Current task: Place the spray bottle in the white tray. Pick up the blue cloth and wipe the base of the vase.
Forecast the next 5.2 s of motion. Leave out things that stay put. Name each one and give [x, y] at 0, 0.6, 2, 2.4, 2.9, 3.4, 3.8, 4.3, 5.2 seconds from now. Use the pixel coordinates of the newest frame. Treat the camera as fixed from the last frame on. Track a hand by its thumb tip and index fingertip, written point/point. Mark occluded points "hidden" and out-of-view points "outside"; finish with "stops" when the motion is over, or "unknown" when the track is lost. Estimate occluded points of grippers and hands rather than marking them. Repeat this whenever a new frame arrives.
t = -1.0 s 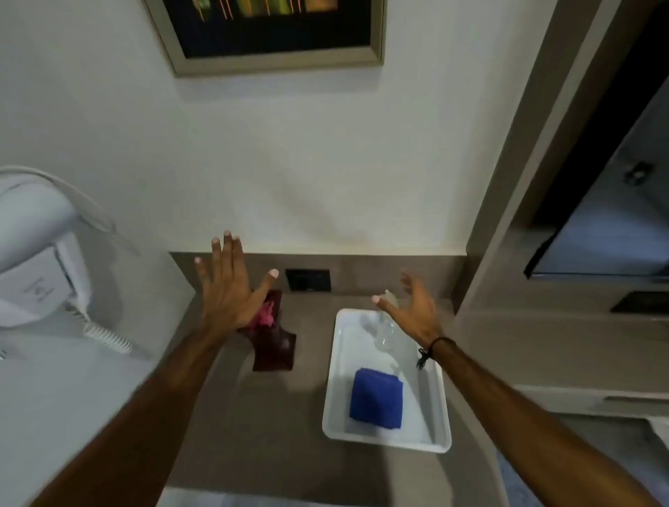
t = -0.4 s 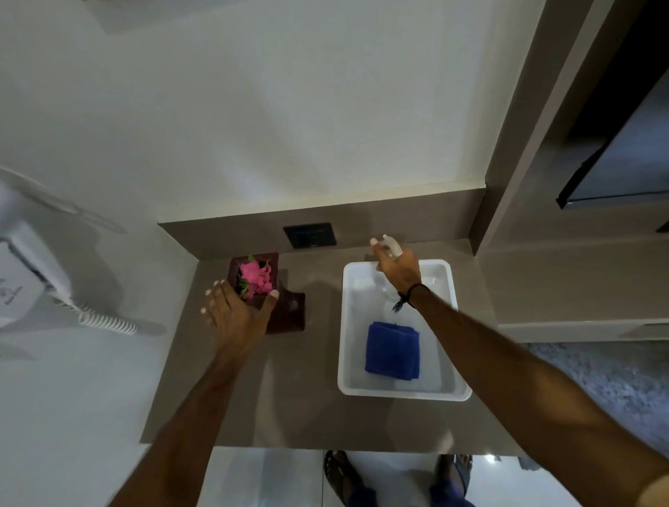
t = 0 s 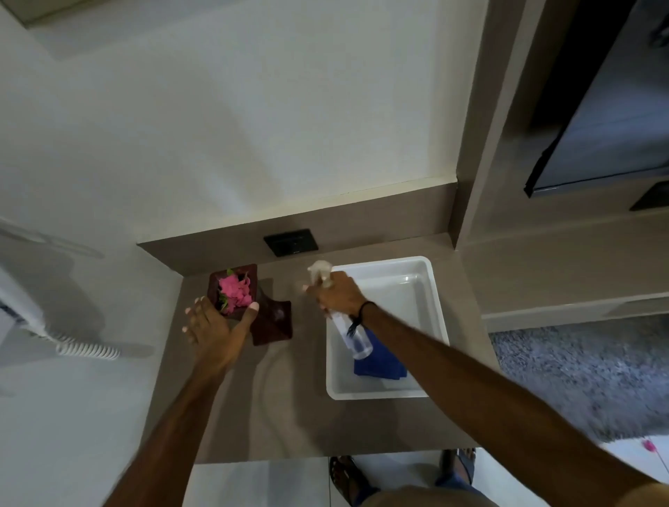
clear spray bottle: [343, 317] [357, 283] [382, 268] stops
blue cloth: [380, 361] [380, 361] [317, 298] [270, 295] [269, 293] [277, 304] [268, 299] [270, 297] [274, 307]
right hand: [303, 288]/[314, 295] [328, 257]/[335, 268] [314, 294]/[324, 292] [266, 312]/[273, 294] [266, 306]/[271, 289] [276, 319]/[277, 310] [273, 314]/[271, 298] [276, 310]/[271, 304] [282, 315]/[280, 310]

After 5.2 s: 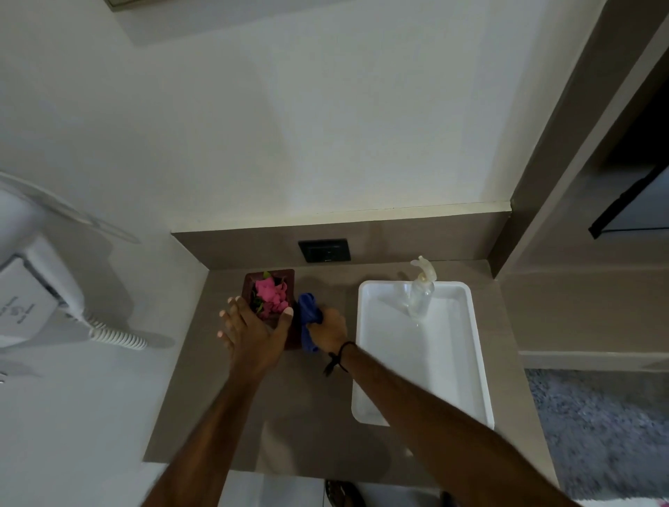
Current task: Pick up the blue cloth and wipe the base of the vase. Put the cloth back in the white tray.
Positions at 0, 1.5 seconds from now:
blue cloth: [308, 318] [414, 378]
left hand: [287, 311]/[234, 298] [401, 372]/[387, 362]
right hand: [313, 326]/[310, 319] [419, 371]/[441, 370]

